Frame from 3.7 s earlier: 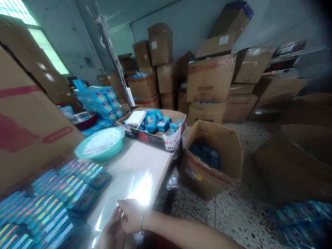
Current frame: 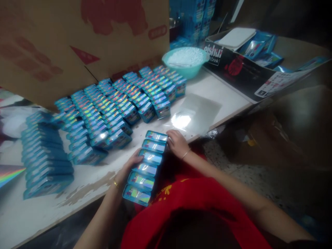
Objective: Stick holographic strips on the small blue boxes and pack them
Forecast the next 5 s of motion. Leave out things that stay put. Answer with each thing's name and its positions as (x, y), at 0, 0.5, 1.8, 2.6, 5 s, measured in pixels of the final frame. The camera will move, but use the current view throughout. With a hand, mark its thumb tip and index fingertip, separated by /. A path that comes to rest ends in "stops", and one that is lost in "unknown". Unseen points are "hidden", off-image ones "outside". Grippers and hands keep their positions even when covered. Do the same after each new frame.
display tray filled with small blue boxes: (146, 167) (153, 159) (154, 153) stops
clear plastic sleeve: (191, 118) (190, 118) (173, 116) (164, 117) (154, 124)
left hand: (143, 156)/(147, 148) (150, 150)/(155, 142) (156, 125)/(155, 128) (149, 126)/(148, 132) (145, 140)/(146, 143)
right hand: (168, 138)/(166, 139) (174, 133)/(168, 132) (177, 125)/(176, 129) (164, 129)/(166, 133) (166, 139)/(166, 141)

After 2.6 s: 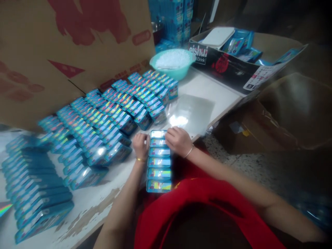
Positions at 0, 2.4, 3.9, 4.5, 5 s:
display tray filled with small blue boxes: (159, 162) (159, 162) (160, 189) (139, 188) (126, 172)
clear plastic sleeve: (160, 121) (154, 130) (157, 178) (140, 181) (135, 165)
left hand: (148, 135)/(148, 141) (146, 149)/(147, 152) (154, 215)/(154, 223) (121, 200)/(125, 201) unknown
right hand: (165, 136)/(167, 140) (167, 144)/(167, 146) (185, 185)/(187, 187) (136, 144)/(145, 142) (160, 130)/(156, 143)

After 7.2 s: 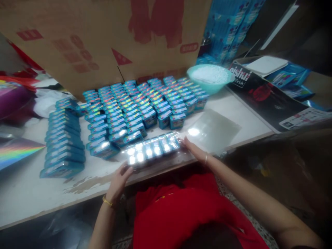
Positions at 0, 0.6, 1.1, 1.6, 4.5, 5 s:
display tray filled with small blue boxes: (154, 150) (157, 150) (148, 168) outside hidden hidden
clear plastic sleeve: (156, 151) (157, 150) (148, 168) outside hidden hidden
left hand: (133, 167)/(131, 162) (135, 165)/(131, 159) (120, 171)/(122, 177) outside outside unknown

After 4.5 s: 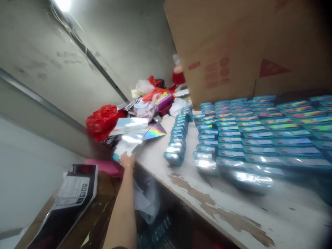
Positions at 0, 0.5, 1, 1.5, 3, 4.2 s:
stack of flat white die-cut carton blanks: (128, 145) (150, 170) outside (237, 144) (227, 142) (227, 142)
white and blue foldable tray carton: hidden hidden hidden (265, 167) outside outside

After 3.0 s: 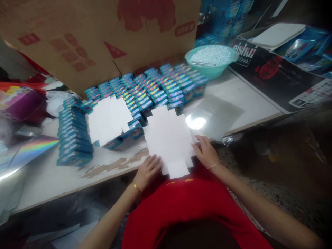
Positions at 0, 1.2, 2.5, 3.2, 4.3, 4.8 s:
white and blue foldable tray carton: (169, 140) (172, 133) (206, 118) (205, 116) (210, 133) (175, 136)
left hand: (157, 171)/(164, 163) (171, 158)/(171, 157) (202, 138)/(203, 140) unknown
right hand: (196, 146)/(195, 139) (189, 161)/(184, 160) (216, 140)/(211, 139) (211, 139)/(203, 132) (230, 155)/(229, 160) (196, 133)/(192, 136)

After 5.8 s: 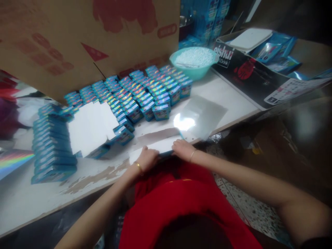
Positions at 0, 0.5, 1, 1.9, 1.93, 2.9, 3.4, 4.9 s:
white and blue foldable tray carton: (157, 145) (156, 147) (159, 144) (160, 144) (160, 144) (159, 138) (161, 137) (160, 144)
left hand: (159, 157)/(156, 160) (168, 153)/(167, 151) (154, 165)/(160, 157) (151, 171)/(158, 160) (151, 168)/(157, 162) unknown
right hand: (172, 153)/(175, 151) (173, 141)/(166, 137) (164, 170)/(160, 163) (171, 158)/(166, 157) (173, 158)/(166, 157) (171, 153)/(171, 143) (168, 159)/(164, 155) (169, 148)/(170, 148)

